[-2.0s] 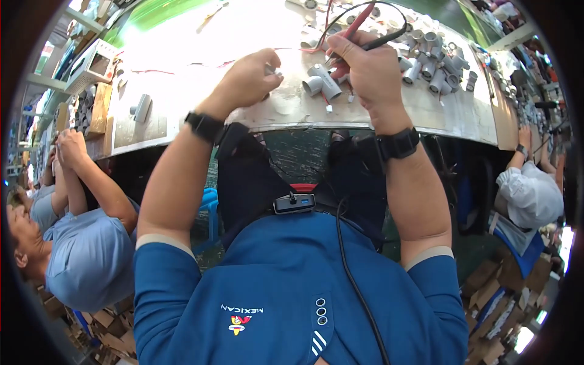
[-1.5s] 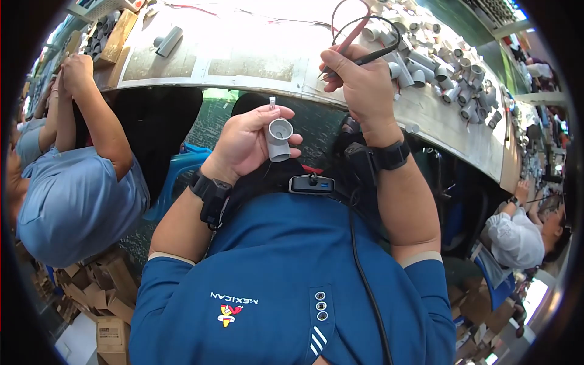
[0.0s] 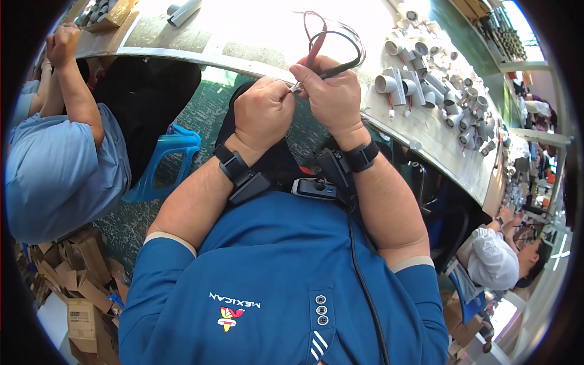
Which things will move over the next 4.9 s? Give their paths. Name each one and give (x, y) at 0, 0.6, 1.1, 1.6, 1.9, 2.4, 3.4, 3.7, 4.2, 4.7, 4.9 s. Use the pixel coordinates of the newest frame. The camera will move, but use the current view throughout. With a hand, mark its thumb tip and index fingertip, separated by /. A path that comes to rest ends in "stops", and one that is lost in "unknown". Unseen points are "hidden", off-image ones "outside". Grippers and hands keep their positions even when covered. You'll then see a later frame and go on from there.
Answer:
red and black test probes: (319, 62) (319, 61) (318, 60) (324, 62) (369, 37) (452, 36) (363, 58) (347, 58) (348, 61) (347, 56) (337, 58)
gray T-shaped plastic housing: hidden hidden hidden hidden (280, 100) outside stops
gray T-shaped plastic housing: (395, 46) (395, 46) (395, 46) (395, 46) (395, 46) (395, 46) (317, 119) (306, 115) (312, 112) (307, 105) (304, 102)
left hand: (290, 91)/(289, 95) (289, 91)/(289, 95) (288, 90)/(287, 94) (293, 91)/(290, 92) (275, 69)/(270, 77) outside (323, 88)/(335, 99) (303, 87)/(321, 92) (310, 81)/(329, 87) (314, 77)/(333, 81) (313, 77)/(333, 82)
right hand: (294, 69)/(296, 69) (294, 68)/(298, 68) (293, 69)/(297, 69) (297, 66)/(300, 65) (342, 41)/(338, 45) (444, 28)/(438, 35) (345, 55)/(342, 58) (325, 61)/(324, 62) (327, 62)/(332, 64) (330, 61)/(332, 60) (325, 65)/(330, 63)

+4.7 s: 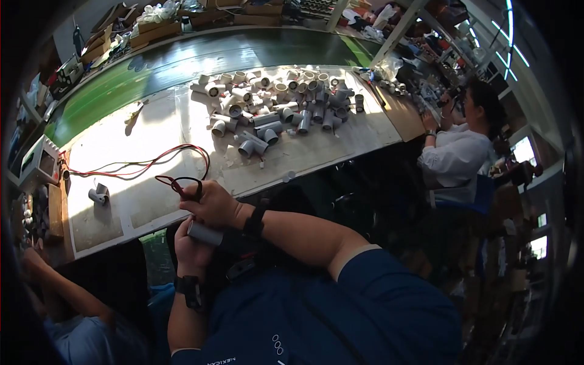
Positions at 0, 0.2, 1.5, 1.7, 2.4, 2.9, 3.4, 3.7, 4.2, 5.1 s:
red and black test probes: (189, 193) (186, 198) (179, 209) (179, 210) (176, 214) (178, 213) (205, 190) (228, 169) (233, 166) (223, 168)
gray T-shaped plastic housing: (204, 234) (200, 234) (204, 245) (203, 246) (199, 245) (205, 246) (135, 246) (114, 232) (88, 211) (88, 211)
left hand: (190, 216)/(201, 209) (189, 217)/(202, 209) (176, 230)/(188, 233) (177, 231)/(187, 233) (171, 230)/(180, 230) (175, 228)/(184, 229) (112, 221)/(124, 227) (81, 177)/(73, 183) (190, 94)/(196, 80) (165, 217)/(181, 227)
right hand: (183, 207)/(184, 203) (184, 210)/(186, 205) (172, 224)/(172, 221) (173, 225)/(174, 221) (168, 225)/(169, 224) (169, 223)/(172, 225) (195, 203)/(195, 200) (218, 173)/(221, 167) (221, 170)/(224, 166) (209, 181)/(211, 186)

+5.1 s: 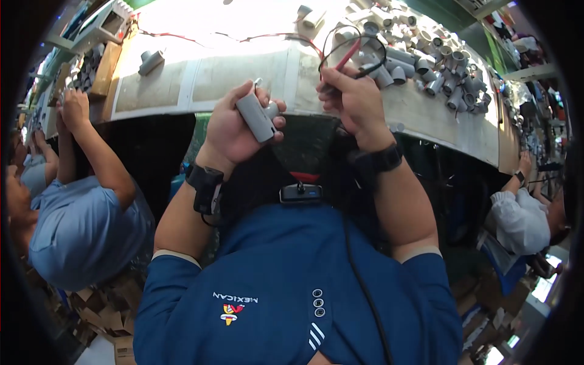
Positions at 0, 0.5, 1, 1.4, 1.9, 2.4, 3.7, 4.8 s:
red and black test probes: (349, 66) (283, 75) (275, 79) (267, 81) (266, 80) (264, 79) (366, 60) (308, 65)
gray T-shaped plastic housing: (257, 115) (259, 147) (262, 129) (259, 137) (257, 137) (259, 133) hidden (155, 61)
gray T-shaped plastic housing: (312, 16) (312, 16) (312, 16) (312, 16) (312, 16) (312, 16) (312, 16) (245, 112)
left hand: (250, 82)/(266, 101) (254, 118)/(267, 129) (262, 112)/(272, 125) (261, 112)/(276, 117) (258, 108)/(276, 114) (256, 104)/(275, 115) (178, 37)/(167, 43) (261, 112)/(235, 90)
right hand: (325, 70)/(322, 76) (262, 82)/(263, 83) (256, 88)/(257, 87) (251, 93)/(253, 90) unknown

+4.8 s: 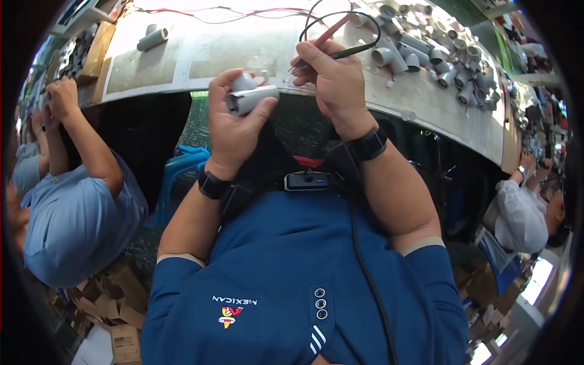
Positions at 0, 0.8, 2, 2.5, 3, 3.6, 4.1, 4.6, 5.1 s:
red and black test probes: (324, 47) (276, 56) (281, 60) (293, 48) (283, 51) (282, 50) (352, 57) (374, 80) (366, 67)
gray T-shaped plastic housing: (250, 96) (252, 108) (260, 111) (268, 100) (257, 102) (255, 99) (192, 53) (153, 29) (153, 29)
gray T-shaped plastic housing: (366, 19) (366, 19) (366, 19) (366, 19) (366, 19) (366, 19) (366, 19) (369, 16) (329, 44)
left hand: (269, 96)/(241, 71) (269, 114)/(244, 84) (277, 117)/(253, 86) (285, 103)/(265, 70) (277, 107)/(259, 73) (277, 106)/(261, 69) (164, 25)/(163, 3) (374, 14)/(386, 4) (323, 12)/(323, 10)
right hand: (297, 48)/(292, 52) (256, 68)/(259, 68) (262, 69)/(266, 68) (274, 55)/(278, 54) (269, 59)/(273, 59) (270, 56)/(274, 55) (332, 59)/(333, 58) (360, 81)/(364, 80) (341, 70)/(337, 71)

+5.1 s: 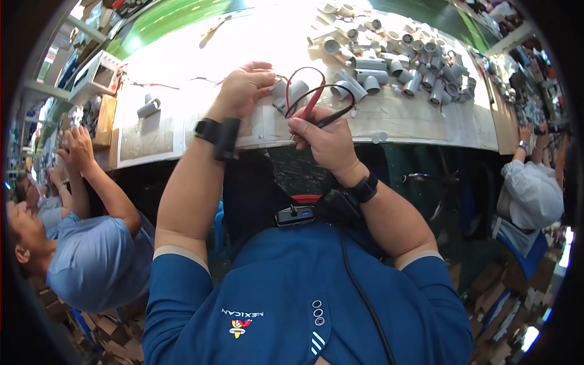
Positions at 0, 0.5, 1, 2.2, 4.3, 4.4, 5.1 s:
red and black test probes: (312, 113) (313, 112) (273, 130) (253, 124) (251, 122) (252, 121) (326, 119)
gray T-shaped plastic housing: (290, 94) (274, 133) (258, 174) (266, 158) (251, 162) (250, 164) (154, 112)
left hand: (271, 71)/(273, 67) (289, 91)/(277, 74) (265, 186)/(252, 164) (268, 172)/(253, 151) (266, 171)/(254, 153) (265, 172)/(252, 154) (305, 63)/(308, 52)
right hand: (290, 123)/(290, 124) (291, 115)/(290, 118) (258, 135)/(258, 142) (238, 134)/(242, 131) (240, 132)/(244, 129) (242, 131)/(246, 129) (318, 118)/(323, 113)

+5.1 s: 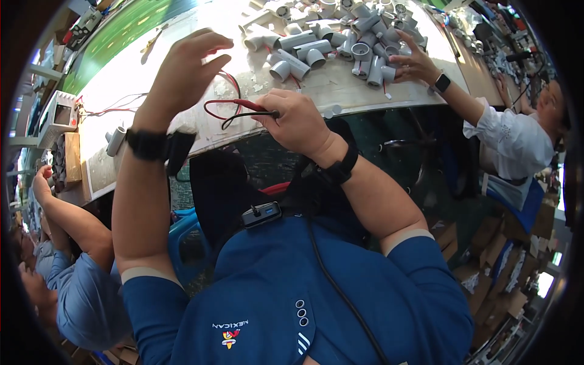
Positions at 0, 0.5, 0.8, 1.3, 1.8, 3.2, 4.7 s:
red and black test probes: (263, 111) (274, 99) (264, 110) (270, 87) (292, 48) (357, 68) (273, 87)
gray T-shaped plastic housing: (288, 66) (301, 48) (279, 70) (189, 15) hidden hidden hidden
left hand: (227, 59)/(228, 47) (281, 68)/(284, 60) (271, 72)/(275, 62) outside/(201, 5) outside outside (187, 193)/(193, 184)
right hand: (254, 113)/(258, 105) (264, 107)/(266, 96) (258, 115)/(258, 104) (263, 94)/(269, 89) (280, 53)/(286, 57) (346, 70)/(351, 71) (253, 97)/(261, 99)

